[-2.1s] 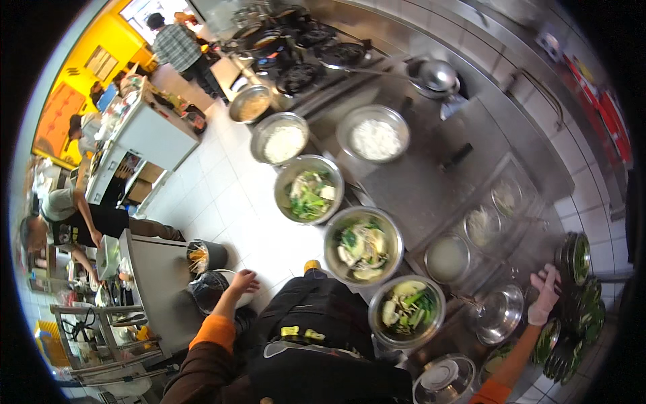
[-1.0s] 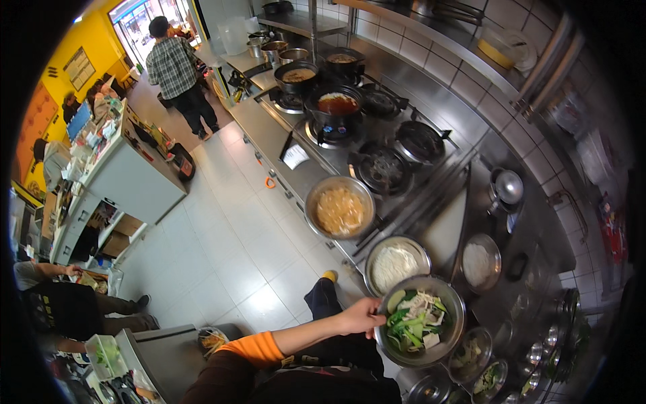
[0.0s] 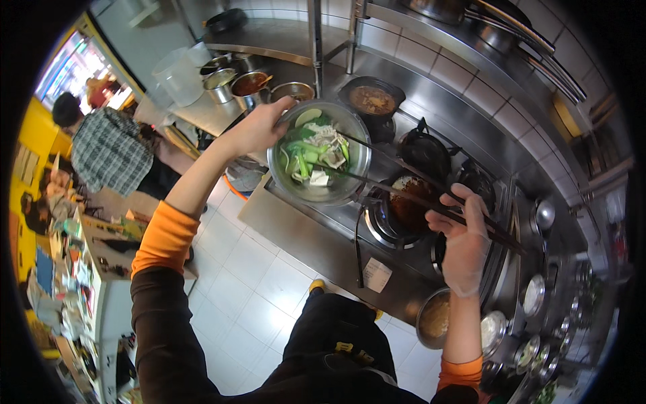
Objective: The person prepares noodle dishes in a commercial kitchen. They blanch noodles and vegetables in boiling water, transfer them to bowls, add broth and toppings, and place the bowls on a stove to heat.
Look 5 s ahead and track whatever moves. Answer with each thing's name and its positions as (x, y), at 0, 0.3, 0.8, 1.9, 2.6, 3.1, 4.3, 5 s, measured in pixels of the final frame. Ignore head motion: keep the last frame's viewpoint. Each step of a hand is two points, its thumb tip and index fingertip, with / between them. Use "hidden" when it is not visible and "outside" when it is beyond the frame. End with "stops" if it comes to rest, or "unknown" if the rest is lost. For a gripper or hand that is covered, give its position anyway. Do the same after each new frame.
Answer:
long dark cooking chopsticks: (434, 199) (408, 186) (408, 211) (393, 224) (394, 191) (371, 191) (495, 370) (452, 339)
steel bowl of greens and tofu: (319, 153) (338, 126) (343, 130) (341, 123) (315, 113) (325, 108) (284, 227) (284, 227)
steel bowl of noodles with orange topping: (438, 318) (438, 318) (438, 318) (438, 318) (438, 318) (438, 318) (438, 318) (416, 321)
left hand: (284, 126)/(294, 108) (318, 91)/(334, 77) (334, 102)/(350, 94) (307, 113)/(325, 101) (282, 100)/(292, 86) (285, 107)/(283, 97) (273, 263)/(274, 269) (375, 327)/(371, 300)
right hand: (477, 201)/(459, 190) (451, 202)/(437, 195) (446, 227)/(428, 218) (408, 221)/(402, 212) (427, 193)/(416, 186) (391, 194)/(385, 185) (525, 393)/(519, 383) (480, 347)/(469, 345)

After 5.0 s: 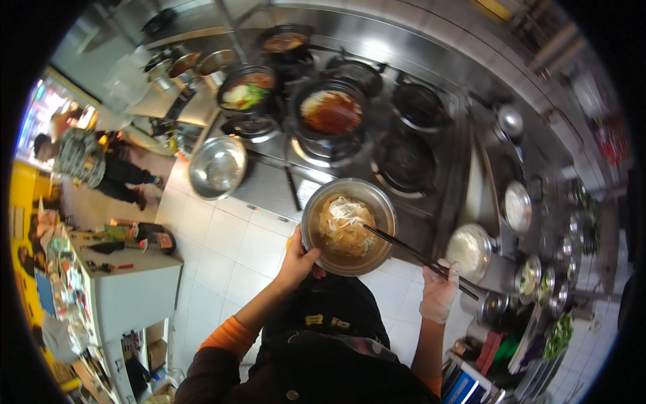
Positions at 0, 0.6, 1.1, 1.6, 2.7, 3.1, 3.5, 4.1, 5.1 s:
long dark cooking chopsticks: (421, 260) (304, 99) (296, 95) (255, 93) (291, 75) (229, 129) (215, 124) (260, 95) (491, 396)
steel bowl of greens and tofu: (217, 168) (217, 168) (217, 168) (217, 168) (217, 168) (217, 168) (217, 168) (217, 168) (490, 321)
steel bowl of noodles with orange topping: (348, 227) (194, 73) (215, 59) (202, 52) (206, 164) (211, 166) (214, 168) (222, 172) (489, 319)
left hand: (317, 250)/(309, 222) (195, 102)/(182, 78) (210, 86)/(207, 57) (198, 77)/(191, 52) (202, 198)/(201, 187) (204, 199)/(203, 189) (204, 202)/(204, 192) (206, 202)/(201, 197) (465, 308)/(468, 298)
right hand: (458, 266)/(444, 264) (350, 104)/(329, 103) (327, 86)/(309, 91) (248, 85)/(245, 87) (299, 54)/(297, 63) (229, 126)/(226, 108) (218, 123)/(215, 109) (273, 78)/(264, 76) outside

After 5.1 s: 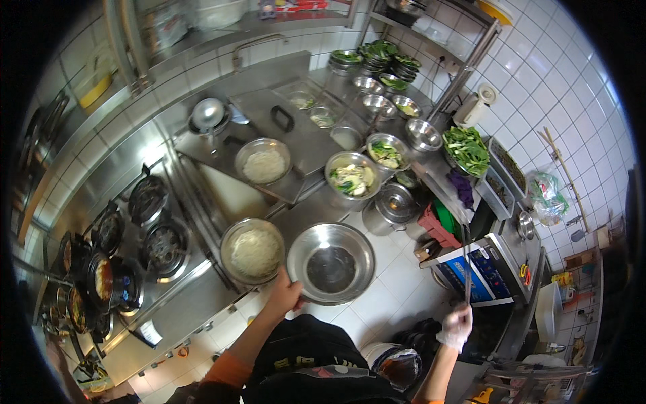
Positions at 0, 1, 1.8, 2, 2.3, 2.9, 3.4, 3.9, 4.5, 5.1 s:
long dark cooking chopsticks: (467, 271) (511, 234) (400, 147) (356, 145) (252, 160) (166, 189) (116, 253) (53, 286) (66, 276) (68, 280)
steel bowl of greens and tofu: (330, 266) (424, 130) hidden hidden hidden hidden hidden hidden hidden hidden
steel bowl of noodles with orange topping: (330, 264) (424, 135) stops
steel bowl of mushrooms and vegetables: (352, 177) (352, 177) (349, 197) (312, 243) (205, 355) (154, 337) (62, 340) (47, 274) (50, 258) (47, 258)
left hand: (299, 283)/(296, 272) (438, 181)/(435, 185) (339, 231)/(324, 230) (315, 282)/(290, 275) (237, 377)/(215, 370) (178, 354)/(167, 343) (80, 359)/(71, 345) (48, 279)/(44, 262) (50, 257)/(44, 239) (53, 259)/(47, 245)
right hand: (460, 308)/(455, 308) (504, 264)/(503, 261) (437, 161)/(429, 162) (405, 151)/(392, 151) (318, 148)/(300, 149) (207, 160)/(193, 166) (115, 233)/(118, 233) (50, 280)/(53, 277) (64, 269)/(66, 270) (65, 273)/(68, 274)

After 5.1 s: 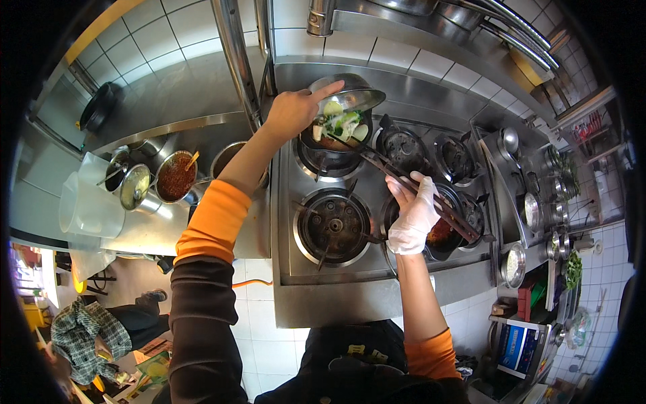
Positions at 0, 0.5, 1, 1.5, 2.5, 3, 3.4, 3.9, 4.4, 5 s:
long dark cooking chopsticks: (406, 184) (407, 175) (401, 180) (404, 171) (511, 271) (550, 311) (541, 350) hidden hidden (548, 287)
steel bowl of mushrooms and vegetables: (343, 101) (342, 101) (325, 84) (324, 88) (346, 106) (541, 293) (534, 267) (538, 255) stops
left hand: (312, 104)/(341, 82) (307, 105)/(337, 82) (292, 96)/(309, 63) (290, 97)/(310, 65) (300, 116)/(299, 111) (511, 279)/(508, 273) (517, 269)/(514, 268) (471, 322)/(468, 320) (343, 302)/(349, 296) (483, 295)/(476, 292)
right hand: (426, 178)/(414, 176) (416, 159)/(401, 158) (407, 163)/(399, 160) (394, 149)/(388, 149) (516, 243)/(506, 231) (551, 336)/(551, 329) (534, 374)/(536, 371) (558, 315)/(558, 310) (564, 298)/(566, 293) (563, 291)/(558, 289)

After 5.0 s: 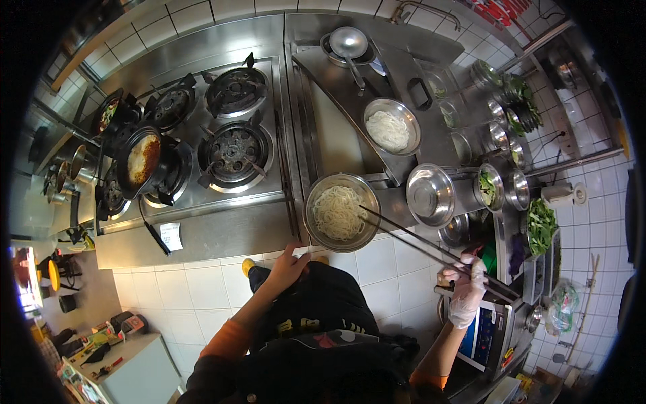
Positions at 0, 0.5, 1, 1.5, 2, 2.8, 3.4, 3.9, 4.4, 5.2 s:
long dark cooking chopsticks: (439, 252) (399, 239) (389, 212) (205, 152) (151, 85) (140, 76) (98, 113) (107, 74) (98, 88) (107, 77)
steel bowl of white noodles: (341, 212) (343, 218) (289, 210) (82, 192) (59, 150) (69, 112) (59, 126) (48, 181) (46, 201) (49, 208)
left hand: (305, 259)/(300, 253) (318, 241)/(309, 230) (262, 248)/(253, 220) (103, 225)/(99, 194) (70, 174)/(71, 158) (79, 131)/(68, 115) (68, 144)/(58, 136) (57, 211)/(55, 206) (56, 232)/(54, 228) (57, 238)/(55, 235)
right hand: (480, 263)/(468, 257) (429, 239)/(416, 241) (439, 207)/(422, 208) (258, 123)/(237, 134) (175, 62)/(160, 74) (151, 54)/(143, 65) (92, 118)/(94, 118) (102, 65)/(106, 73) (94, 82)/(96, 87) (101, 71)/(104, 77)

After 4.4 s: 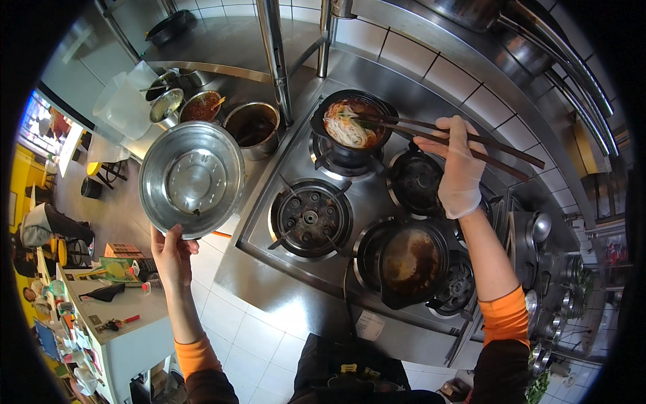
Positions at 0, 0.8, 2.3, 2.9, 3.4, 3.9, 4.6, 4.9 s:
long dark cooking chopsticks: (449, 139) (457, 132) (510, 156) (542, 398) outside outside (526, 364) (489, 359)
steel bowl of white noodles: (192, 180) (189, 190) (183, 209) (495, 356) (510, 359) stops
steel bowl of leafy greens and mushrooms: (531, 359) (531, 359) (531, 359) (531, 359) (531, 359) (527, 355) (520, 360) (457, 342)
left hand: (178, 224)/(171, 208) (174, 232)/(168, 219) (170, 259)/(162, 247) (471, 359)/(478, 339) (501, 347)/(501, 336) (518, 356)/(517, 350) (496, 373)/(503, 346) (417, 353)/(399, 320)
right hand: (450, 121)/(437, 123) (457, 112)/(445, 116) (499, 138)/(486, 133) (542, 400)/(545, 394) outside outside (544, 392)/(543, 387) (526, 370)/(516, 363)

